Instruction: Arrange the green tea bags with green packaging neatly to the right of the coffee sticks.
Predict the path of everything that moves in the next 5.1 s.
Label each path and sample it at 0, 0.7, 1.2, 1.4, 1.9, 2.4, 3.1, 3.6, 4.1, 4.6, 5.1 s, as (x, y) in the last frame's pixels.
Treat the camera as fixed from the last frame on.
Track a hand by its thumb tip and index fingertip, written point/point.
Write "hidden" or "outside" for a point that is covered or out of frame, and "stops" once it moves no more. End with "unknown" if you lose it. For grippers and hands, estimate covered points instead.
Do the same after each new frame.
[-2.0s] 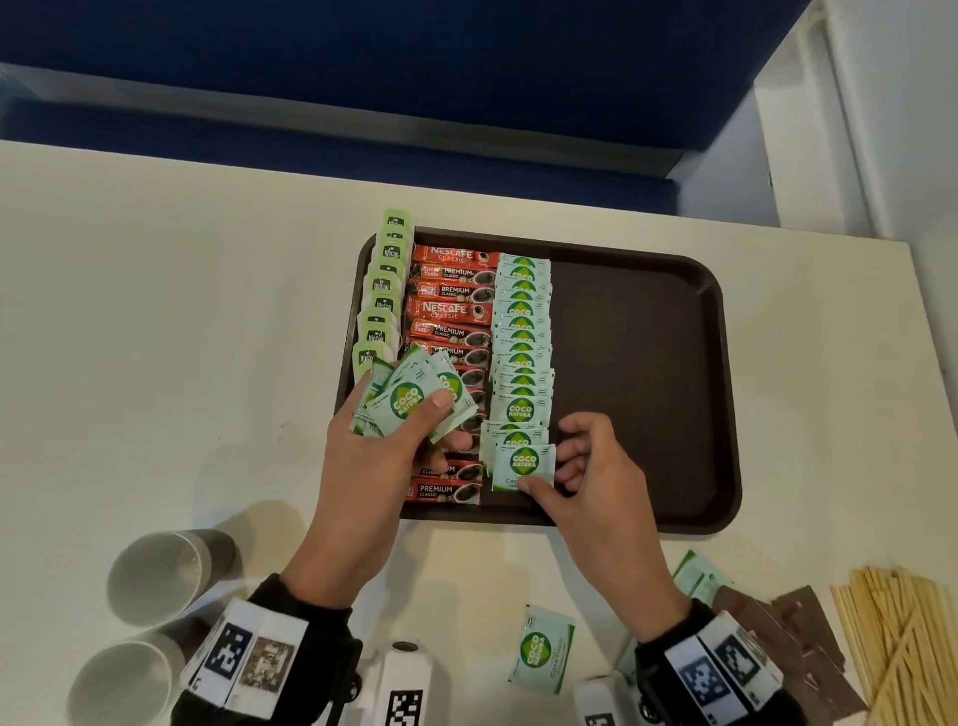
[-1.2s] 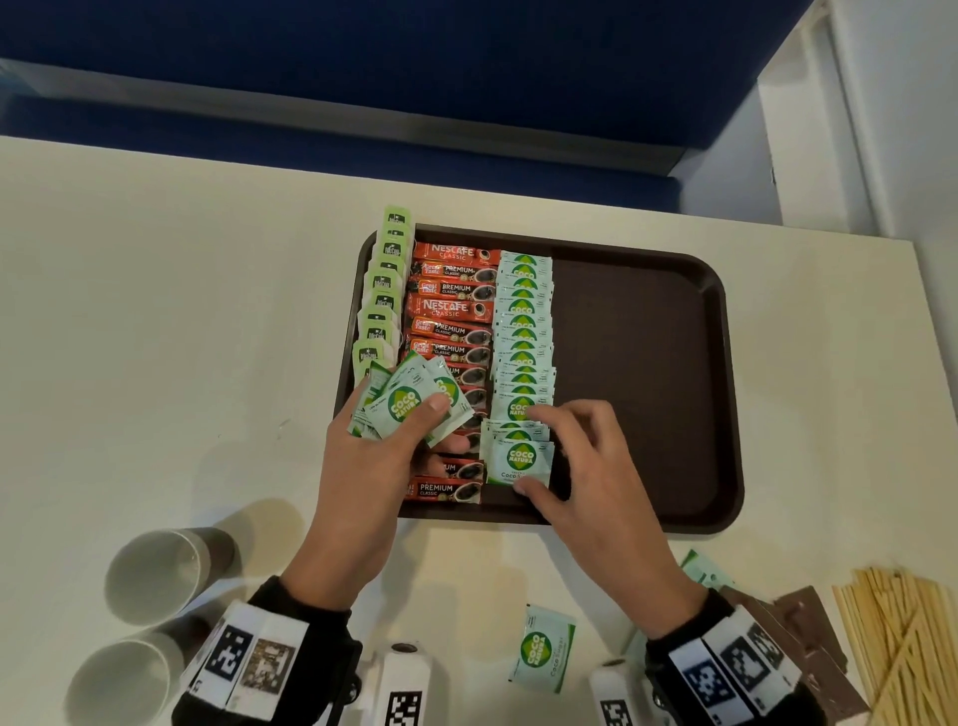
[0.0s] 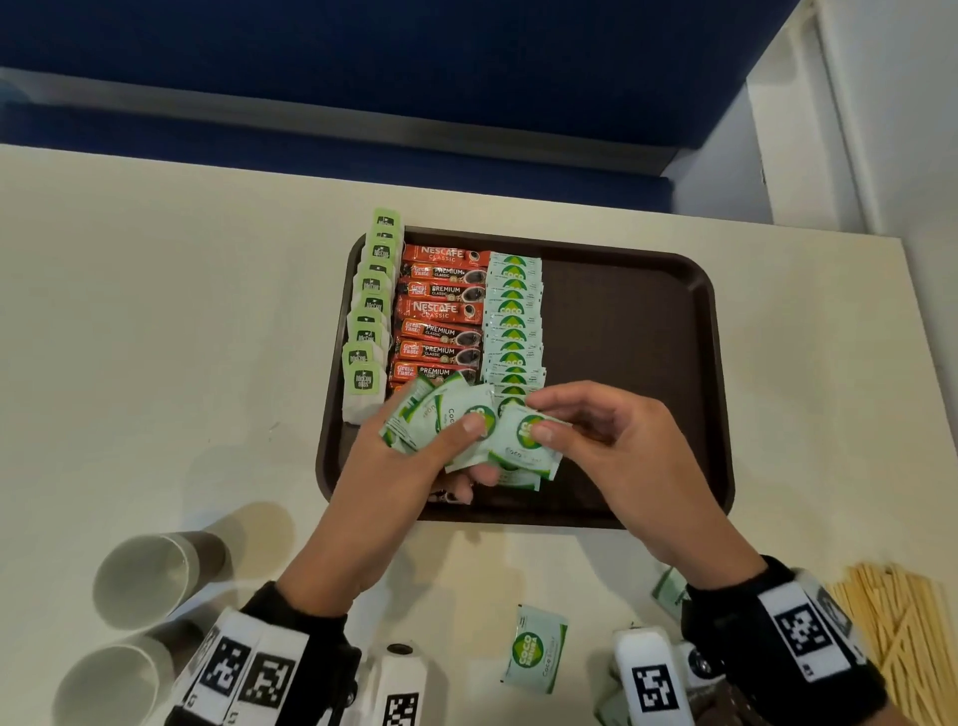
bunch of green sachets: (439, 418) (409, 402) (454, 431) (440, 427) (437, 423) (413, 417) (426, 401) (463, 341) (425, 307) (407, 287) (393, 245)
green Coco Natura sachet: (527, 437) (508, 472) hidden hidden hidden hidden hidden hidden hidden hidden hidden
green Coco Natura sachet: hidden hidden (500, 432) (516, 443) (510, 422) (514, 480) stops
green Coco Natura sachet: hidden hidden hidden hidden hidden hidden hidden (526, 338) (549, 248) (522, 232) (519, 240)
left hand: (476, 419)/(474, 403) (443, 398)/(434, 382) (512, 450)/(506, 411) (477, 416)/(484, 407) (482, 424)/(470, 400) (447, 404)/(447, 393) (464, 395)/(460, 380) (526, 337)/(516, 322) (465, 274)/(473, 305) (452, 269)/(451, 279) (438, 224)/(442, 247)
right hand: (540, 427)/(533, 404) (519, 460)/(513, 435) (520, 431)/(516, 404) (535, 429)/(531, 406) (525, 447)/(525, 425) (536, 475)/(525, 466) (541, 441)/(541, 422) (558, 314)/(546, 323) (566, 245)/(549, 239) (532, 218)/(529, 213) (531, 225)/(529, 219)

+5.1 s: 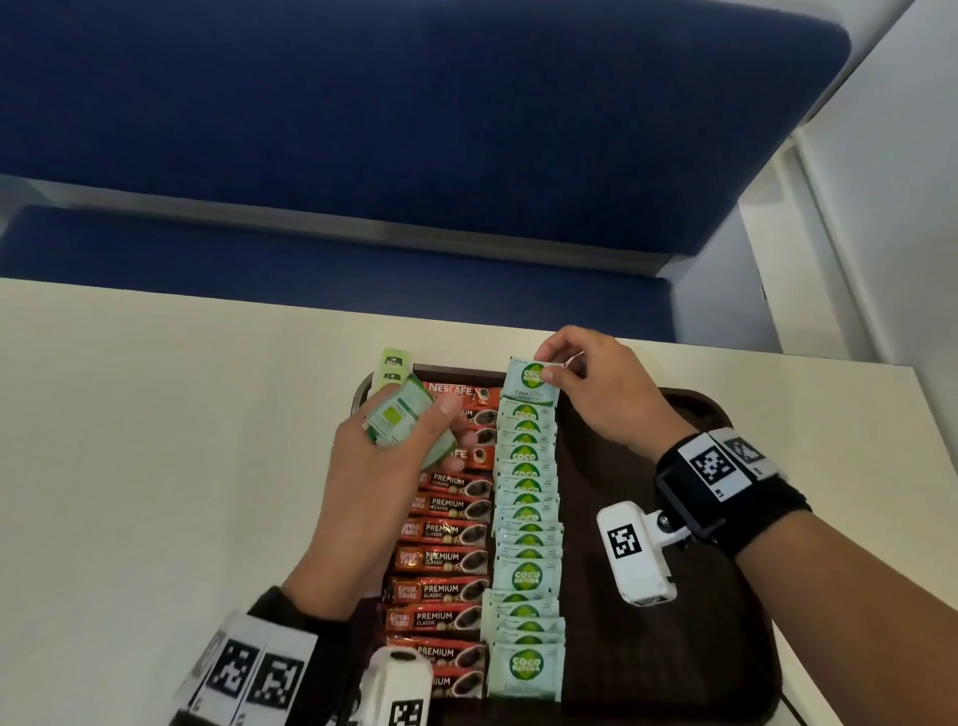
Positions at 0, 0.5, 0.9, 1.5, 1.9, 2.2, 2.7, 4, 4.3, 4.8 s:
bunch of green sachets: (404, 416) (425, 394) (483, 369) (461, 422) (464, 429) (440, 423) (431, 419) (445, 403) (472, 394) (451, 396)
green Coco Natura sachet: hidden hidden hidden (544, 402) (549, 431) (572, 383) (533, 397) hidden hidden (537, 395)
green Coco Natura sachet: hidden hidden hidden hidden hidden hidden hidden (540, 385) (522, 392) (571, 368)
left hand: (452, 397)/(456, 412) (474, 382)/(459, 384) (540, 361)/(529, 374) (515, 395)/(515, 406) (524, 428)/(514, 430) (493, 399)/(484, 410) (484, 396)/(470, 405) (479, 400)/(490, 401) (511, 391)/(529, 407) (486, 381)/(507, 404)
right hand: (543, 366)/(541, 360) (542, 367)/(544, 351) (533, 398)/(527, 368) (565, 448)/(570, 440) (568, 429)/(560, 391) (590, 380)/(591, 362) (553, 387)/(551, 378) (555, 397)/(565, 387) (533, 438)/(524, 418) (592, 371)/(596, 361)

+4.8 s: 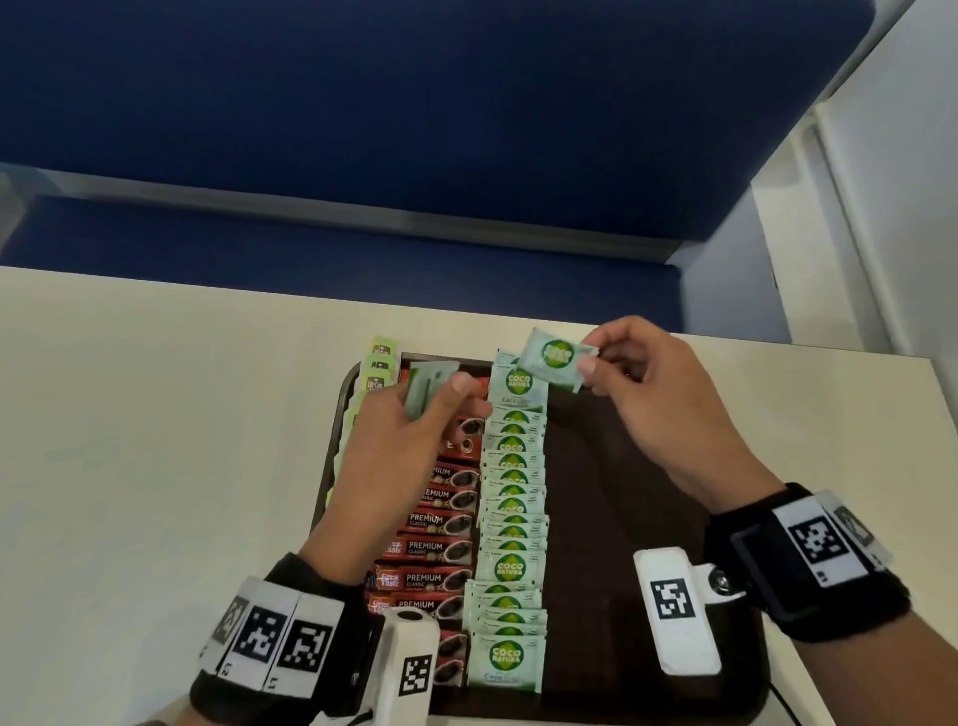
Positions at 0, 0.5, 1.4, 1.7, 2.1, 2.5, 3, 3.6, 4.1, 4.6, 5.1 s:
bunch of green sachets: (430, 385) (408, 384) hidden hidden hidden hidden hidden hidden hidden hidden hidden
green Coco Natura sachet: (557, 358) (521, 396) hidden hidden hidden hidden hidden hidden hidden hidden hidden
green Coco Natura sachet: hidden hidden (499, 396) (508, 382) (506, 373) (520, 393) (518, 405) stops
left hand: (465, 370)/(488, 394) (430, 373)/(462, 376) (491, 408)/(500, 367) (459, 353)/(488, 373) (477, 385)/(463, 360) (452, 396)/(446, 371) (454, 413)/(453, 393) (461, 415)/(464, 401) (744, 724)/outside outside outside
right hand: (579, 361)/(582, 350) (553, 386)/(550, 376) (522, 380)/(518, 349) (532, 400)/(527, 394) (545, 391)/(551, 366) (548, 402)/(552, 391) (548, 413)/(552, 397) (584, 421)/(591, 404) (884, 686)/(888, 667) outside outside

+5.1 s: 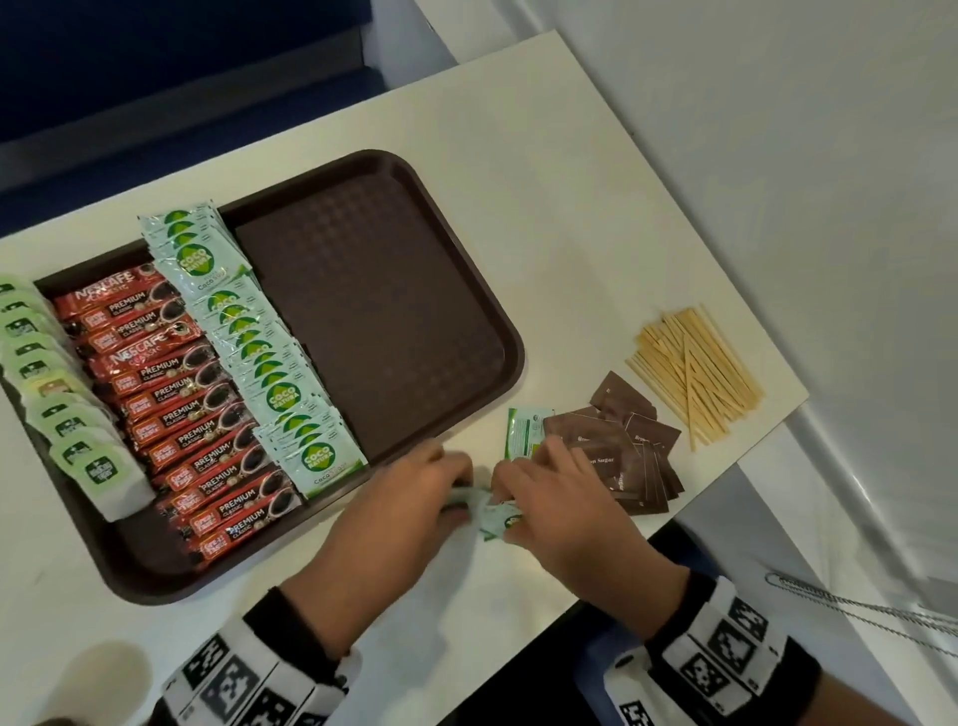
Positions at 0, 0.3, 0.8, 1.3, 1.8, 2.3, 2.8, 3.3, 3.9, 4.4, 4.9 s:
green Coco Natura sachet: (464, 500) (502, 436) hidden hidden hidden hidden hidden hidden hidden hidden hidden
green Coco Natura sachet: (527, 433) (531, 434) (537, 437) (515, 421) (237, 258) hidden hidden hidden hidden hidden hidden
small stack of green sachets: (498, 518) (558, 415) (649, 366) (623, 329) (224, 183) (5, 229) outside outside outside outside outside
green Coco Natura sachet: hidden hidden hidden hidden hidden hidden (115, 247) (197, 197) (191, 272) (200, 280) hidden
left hand: (474, 512)/(468, 496) (513, 457)/(515, 396) (514, 439)/(524, 393) (511, 425)/(502, 412) (248, 234)/(219, 208) (46, 222)/(76, 218) (63, 239)/(21, 223) outside outside outside (82, 280)/(63, 248)
right hand: (494, 538)/(500, 501) (545, 421)/(550, 401) (645, 364)/(646, 346) (625, 332)/(624, 311) (290, 213)/(303, 178) (126, 246)/(154, 233) (148, 257)/(157, 249) (222, 182)/(205, 162) (206, 249)/(195, 245) (212, 257)/(195, 245) (114, 219)/(124, 209)

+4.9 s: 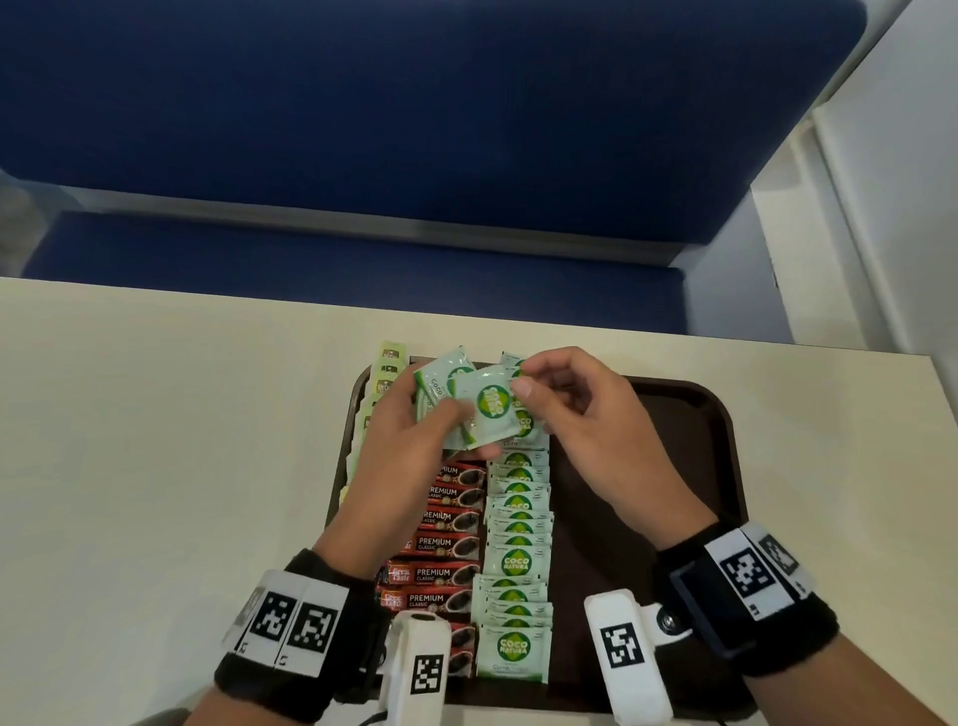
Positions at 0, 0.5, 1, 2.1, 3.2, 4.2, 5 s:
small stack of green sachets: (443, 386) (458, 398) (407, 402) (441, 409) (463, 427) (408, 415) (439, 417)
green Coco Natura sachet: (488, 404) (538, 393) (526, 428) (521, 440) hidden hidden hidden
green Coco Natura sachet: hidden hidden hidden hidden (527, 424) (522, 454) (524, 459)
left hand: (465, 403)/(466, 371) (484, 397)/(473, 374) (434, 400)/(420, 376) (443, 420)/(443, 384) (496, 426)/(485, 409) (440, 398)/(424, 382) (483, 428)/(466, 388)
right hand: (521, 383)/(526, 372) (552, 404)/(551, 396) (554, 421)/(542, 417) (555, 407)/(549, 393) (561, 423)/(555, 420) (555, 438)/(547, 444) (550, 415)/(549, 404)

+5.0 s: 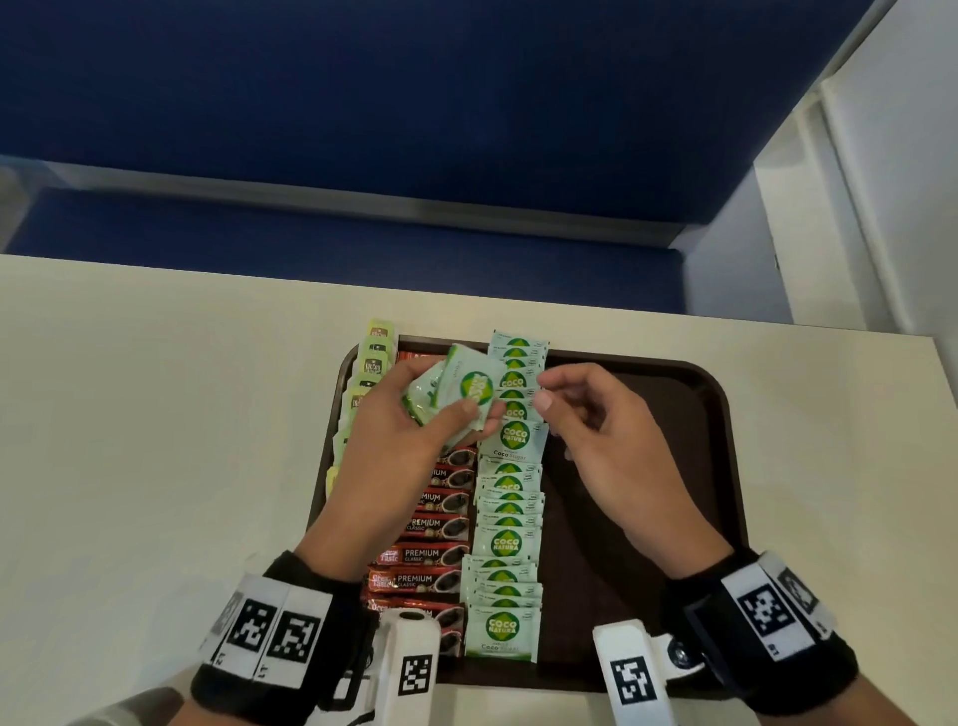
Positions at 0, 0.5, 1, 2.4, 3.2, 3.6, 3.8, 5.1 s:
small stack of green sachets: (427, 395) (455, 415) hidden hidden hidden hidden hidden hidden
green Coco Natura sachet: (470, 385) (510, 393) (510, 443) (508, 446) hidden hidden hidden hidden
green Coco Natura sachet: hidden hidden (405, 412) (433, 404) (496, 417) (509, 476) (532, 415) (511, 464)
left hand: (472, 406)/(455, 366) (513, 424)/(494, 400) (416, 406)/(420, 374) (422, 394)/(423, 378) (453, 386)/(471, 394) (514, 423)/(502, 392) (518, 414)/(489, 376) (481, 455)/(476, 450)
right hand: (540, 393)/(540, 382) (526, 406)/(519, 370) (531, 435)/(511, 424) (529, 431)/(520, 418) (533, 452)/(532, 439) (510, 461)/(510, 384) (539, 417)/(536, 382) (581, 465)/(586, 447)

